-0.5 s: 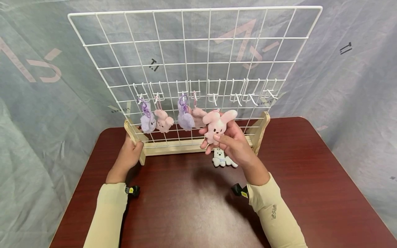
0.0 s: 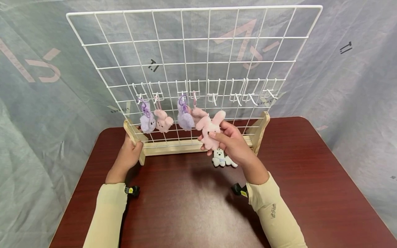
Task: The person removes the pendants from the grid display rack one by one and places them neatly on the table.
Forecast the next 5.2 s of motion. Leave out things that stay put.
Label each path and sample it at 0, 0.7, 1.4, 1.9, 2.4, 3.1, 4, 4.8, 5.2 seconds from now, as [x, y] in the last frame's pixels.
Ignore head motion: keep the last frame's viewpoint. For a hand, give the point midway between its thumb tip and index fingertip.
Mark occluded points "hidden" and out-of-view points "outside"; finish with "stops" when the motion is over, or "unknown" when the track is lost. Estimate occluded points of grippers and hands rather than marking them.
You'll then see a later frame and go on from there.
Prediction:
pink plush bunny pendant: [211, 132] [209, 135] [208, 138] [205, 143] [205, 145] [205, 148] [205, 148] [206, 152] [206, 152]
right hand: [208, 130] [209, 132] [210, 134] [206, 140] [206, 144] [206, 145] [206, 144] [208, 146] [208, 147]

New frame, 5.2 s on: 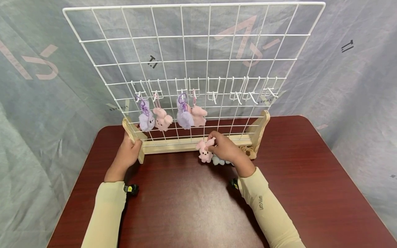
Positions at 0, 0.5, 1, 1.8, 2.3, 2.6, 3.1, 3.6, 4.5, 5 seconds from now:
pink plush bunny pendant: [205, 151] [205, 155] [206, 157] [206, 157] [206, 158] [206, 158] [207, 159] stops
pink plush bunny pendant: [198, 116] [198, 116] [198, 116] [198, 116] [198, 116] [198, 116] [198, 116] [198, 116] [196, 122] [200, 126]
right hand: [208, 145] [207, 150] [207, 152] [209, 151] [211, 150] [211, 150] [210, 149] [204, 139] [206, 128] [203, 128]

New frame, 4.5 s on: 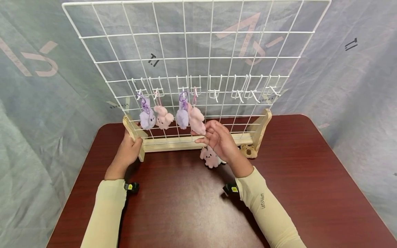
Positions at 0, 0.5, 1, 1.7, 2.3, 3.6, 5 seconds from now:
pink plush bunny pendant: [197, 120] [201, 124] [205, 127] [202, 130] [204, 134] stops

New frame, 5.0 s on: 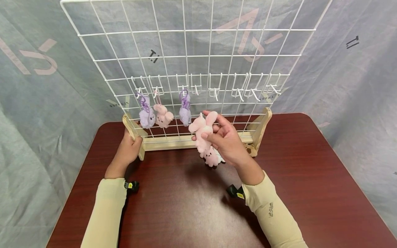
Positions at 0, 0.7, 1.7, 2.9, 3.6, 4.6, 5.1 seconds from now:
pink plush bunny pendant: [203, 132] [198, 132] [199, 135] [199, 138] [197, 140] [194, 142] [193, 145]
right hand: [203, 122] [201, 123] [200, 133] [200, 136] [198, 133] [196, 131] [195, 136]

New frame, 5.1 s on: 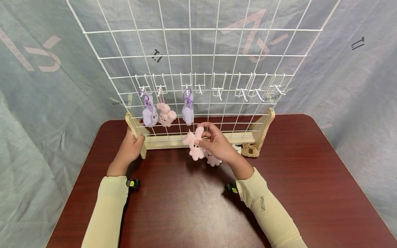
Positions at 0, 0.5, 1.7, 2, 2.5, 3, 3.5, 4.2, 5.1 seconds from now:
pink plush bunny pendant: [195, 144] [195, 145] [196, 151] [197, 153] [197, 154] [198, 156] [198, 156] stops
right hand: [197, 135] [197, 136] [199, 142] [198, 144] [199, 146] [201, 146] [202, 147] [202, 149] [191, 136]

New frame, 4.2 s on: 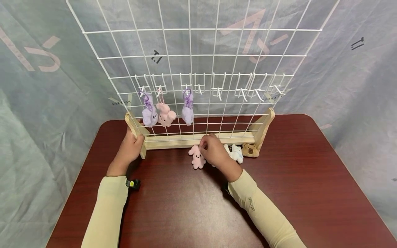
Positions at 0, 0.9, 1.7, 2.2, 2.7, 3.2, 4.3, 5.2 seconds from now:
purple plush bunny pendant: [187, 114] [187, 114] [189, 109] [185, 109] [184, 110] [184, 119] [190, 127] [197, 133]
right hand: [202, 149] [190, 136] [190, 123] [187, 111] [184, 110] [187, 114] [197, 121] [195, 116]

